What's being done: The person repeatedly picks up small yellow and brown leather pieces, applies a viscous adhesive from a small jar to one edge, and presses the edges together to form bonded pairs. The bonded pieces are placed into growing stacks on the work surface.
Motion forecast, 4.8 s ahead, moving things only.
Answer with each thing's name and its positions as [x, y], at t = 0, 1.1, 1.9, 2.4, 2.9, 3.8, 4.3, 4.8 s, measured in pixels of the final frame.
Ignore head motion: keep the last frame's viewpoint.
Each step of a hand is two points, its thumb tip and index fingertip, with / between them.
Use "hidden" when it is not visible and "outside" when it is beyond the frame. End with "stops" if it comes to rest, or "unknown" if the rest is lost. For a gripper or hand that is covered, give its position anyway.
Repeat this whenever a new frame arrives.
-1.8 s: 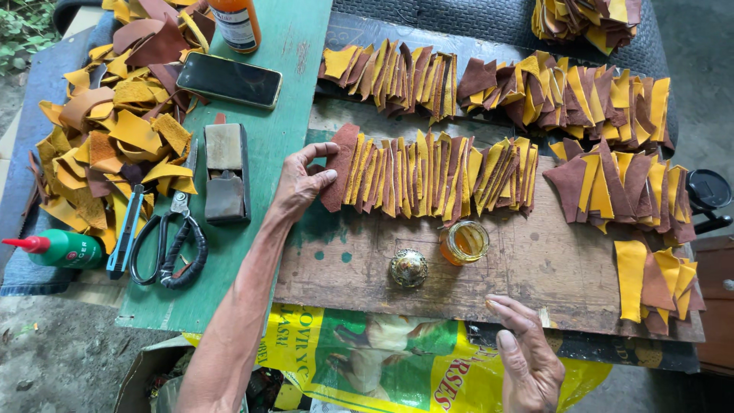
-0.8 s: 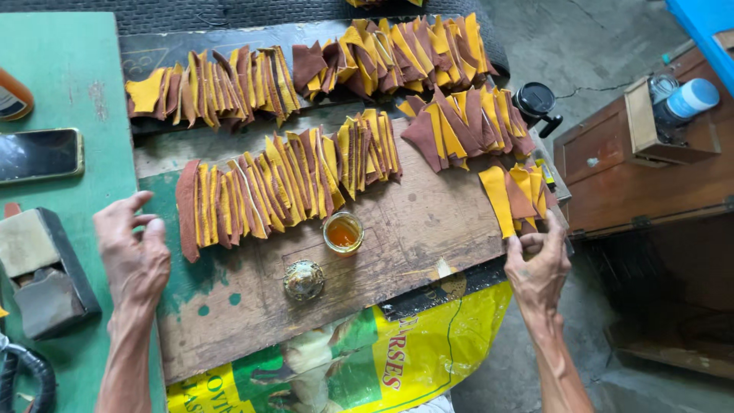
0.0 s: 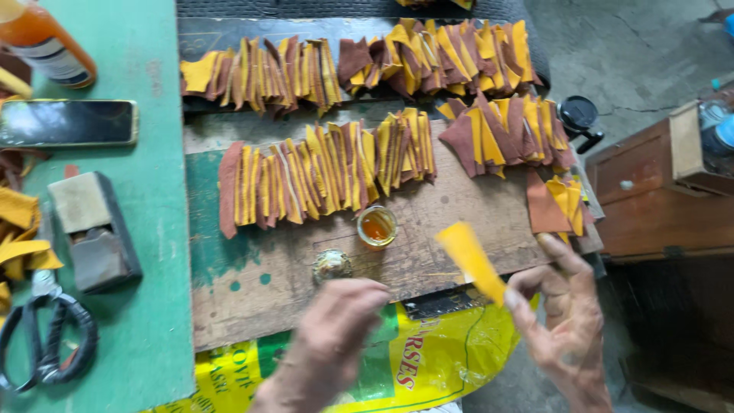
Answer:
long yellow leather strip: [471, 262] [332, 279] [345, 313] [310, 297] [325, 301] [333, 304] [354, 304] [356, 304]
left hand: [373, 320]/[379, 294] [308, 289]/[275, 236] [316, 290]/[313, 259] [290, 281]/[278, 257] [316, 286]/[315, 267] [326, 306]/[327, 273] [340, 313]/[345, 263] [343, 311]/[347, 262]
right hand: [514, 299]/[552, 244] [376, 325]/[397, 254] [385, 332]/[383, 263] [401, 255]/[383, 230] [411, 240]/[375, 236] [404, 234]/[386, 240] [360, 296]/[359, 258] [363, 298]/[357, 262]

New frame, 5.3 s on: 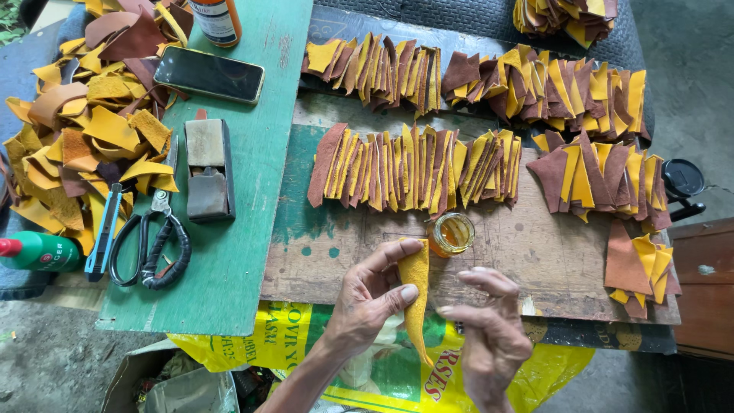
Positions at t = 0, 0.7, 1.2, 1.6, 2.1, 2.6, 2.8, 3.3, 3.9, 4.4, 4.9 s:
long yellow leather strip: [415, 294] [415, 279] [407, 271] [411, 260] [408, 253] [407, 253] [395, 244] [391, 241] [313, 180] [317, 158] [324, 169]
left hand: [416, 292]/[416, 248] [418, 291]/[415, 239] [413, 284]/[404, 232] [417, 292]/[409, 243] [421, 293]/[409, 230] [419, 290]/[404, 229] [413, 281]/[392, 220] [411, 278]/[387, 218] [324, 203]/[314, 165] [317, 175]/[317, 145] [318, 176]/[323, 148]
right hand: [454, 308]/[449, 300] [436, 318]/[431, 286] [430, 319]/[429, 290] [431, 317]/[434, 287] [433, 325]/[432, 276] [426, 321]/[427, 280] [422, 321]/[426, 291] [421, 317]/[426, 296] [463, 317]/[471, 290] [471, 324]/[483, 296] [506, 326]/[521, 301]

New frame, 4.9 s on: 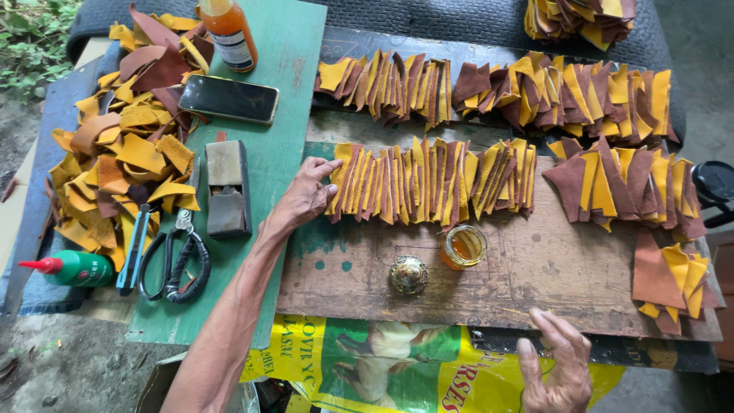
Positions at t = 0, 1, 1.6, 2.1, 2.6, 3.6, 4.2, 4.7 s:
triangular brown leather piece: [565, 182] [565, 182] [565, 182] [565, 182] [568, 171] [445, 262] [411, 270] [409, 280]
left hand: [334, 187]/[338, 159] [344, 190]/[347, 164] [348, 187]/[350, 159] [336, 177]/[335, 149] [335, 179]/[328, 149] [439, 261]/[431, 236] [409, 279]/[411, 246] [407, 285]/[414, 256]
right hand: [523, 339]/[538, 313] [456, 202]/[449, 148] [478, 182]/[483, 141] [563, 198]/[576, 137] [577, 173]/[603, 131] [480, 249]/[501, 201] [501, 259]/[467, 249] [494, 265]/[468, 259]

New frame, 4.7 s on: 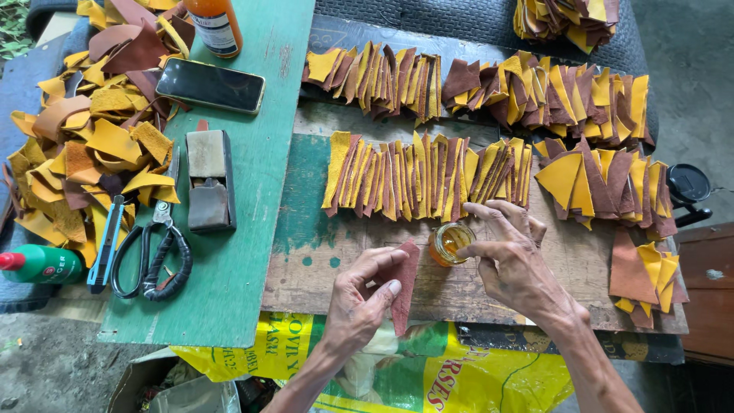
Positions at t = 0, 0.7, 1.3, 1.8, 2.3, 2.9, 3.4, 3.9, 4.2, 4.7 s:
triangular brown leather piece: [404, 282] [424, 287] [420, 282] [408, 271] [405, 278] [414, 316] [348, 218] [332, 162] stops
left hand: [399, 286]/[406, 258] [427, 309]/[423, 256] [423, 305]/[418, 250] [421, 298]/[404, 235] [415, 304]/[400, 239] [415, 351]/[420, 274] [368, 240]/[344, 194] [332, 170]/[331, 147] [335, 174]/[335, 153] [326, 173]/[323, 154]
right hand: [484, 265]/[458, 260] [447, 290]/[447, 250] [442, 318]/[437, 277] [436, 331]/[432, 302] [441, 356]/[429, 309] [449, 313]/[443, 262] [424, 323]/[411, 311] [487, 260]/[464, 255] [486, 260]/[461, 254] [512, 246]/[491, 246]

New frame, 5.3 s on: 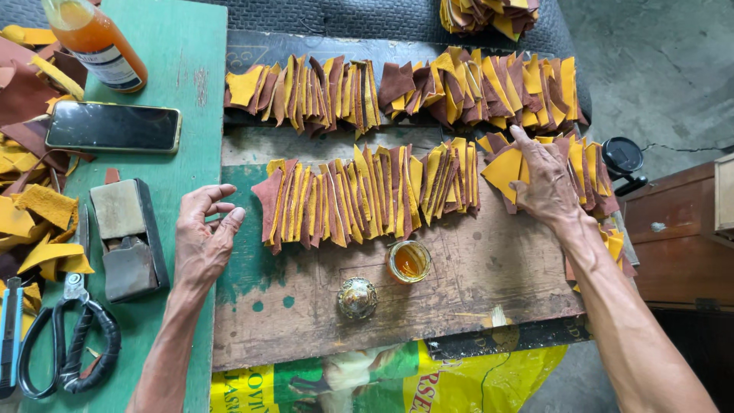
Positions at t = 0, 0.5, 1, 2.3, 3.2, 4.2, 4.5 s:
triangular yellow leather piece: [502, 171] [504, 183] [508, 198] [383, 342] [365, 316] [374, 333] [343, 315]
left hand: [242, 212]/[233, 189] [245, 216]/[234, 190] [300, 292]/[303, 264] [385, 375]/[389, 322] [365, 343]/[360, 294] [370, 364]/[375, 311] [350, 341]/[340, 293]
right hand: [514, 185]/[516, 128] [518, 168]/[529, 119] [544, 192]/[603, 148] [413, 334]/[412, 292] [394, 390]/[386, 356] [402, 345]/[391, 293] [375, 404]/[362, 354]

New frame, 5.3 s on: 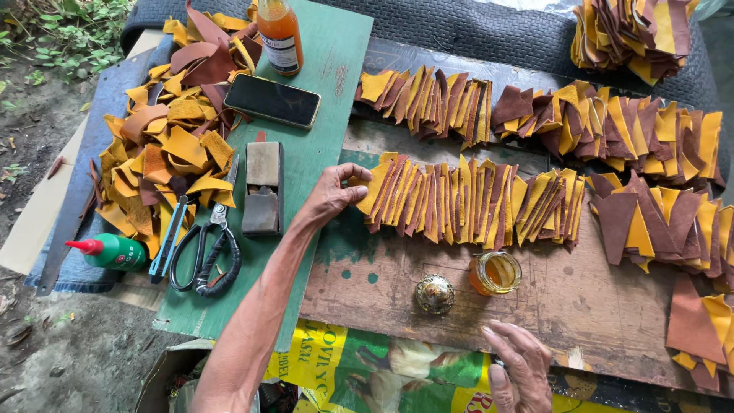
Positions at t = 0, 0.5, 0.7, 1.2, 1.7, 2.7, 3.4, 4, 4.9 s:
tapered brown leather piece: [615, 223] [615, 223] [615, 223] [615, 223] [622, 224] [423, 318] [432, 314] [457, 316] [457, 314]
left hand: [367, 191]/[370, 179] [367, 198]/[369, 188] [365, 194]/[370, 183] [356, 196]/[355, 178] [358, 204]/[356, 183] [421, 318]/[426, 286] [430, 322]/[436, 286] [449, 327]/[455, 280] [448, 326]/[455, 280]
right hand: [495, 367]/[489, 336] [644, 316]/[654, 293] [677, 249]/[701, 221] [631, 218]/[650, 160] [648, 203]/[677, 161] [529, 284]/[492, 257] [534, 285]/[504, 278] [477, 308]/[485, 274] [477, 319]/[482, 282]

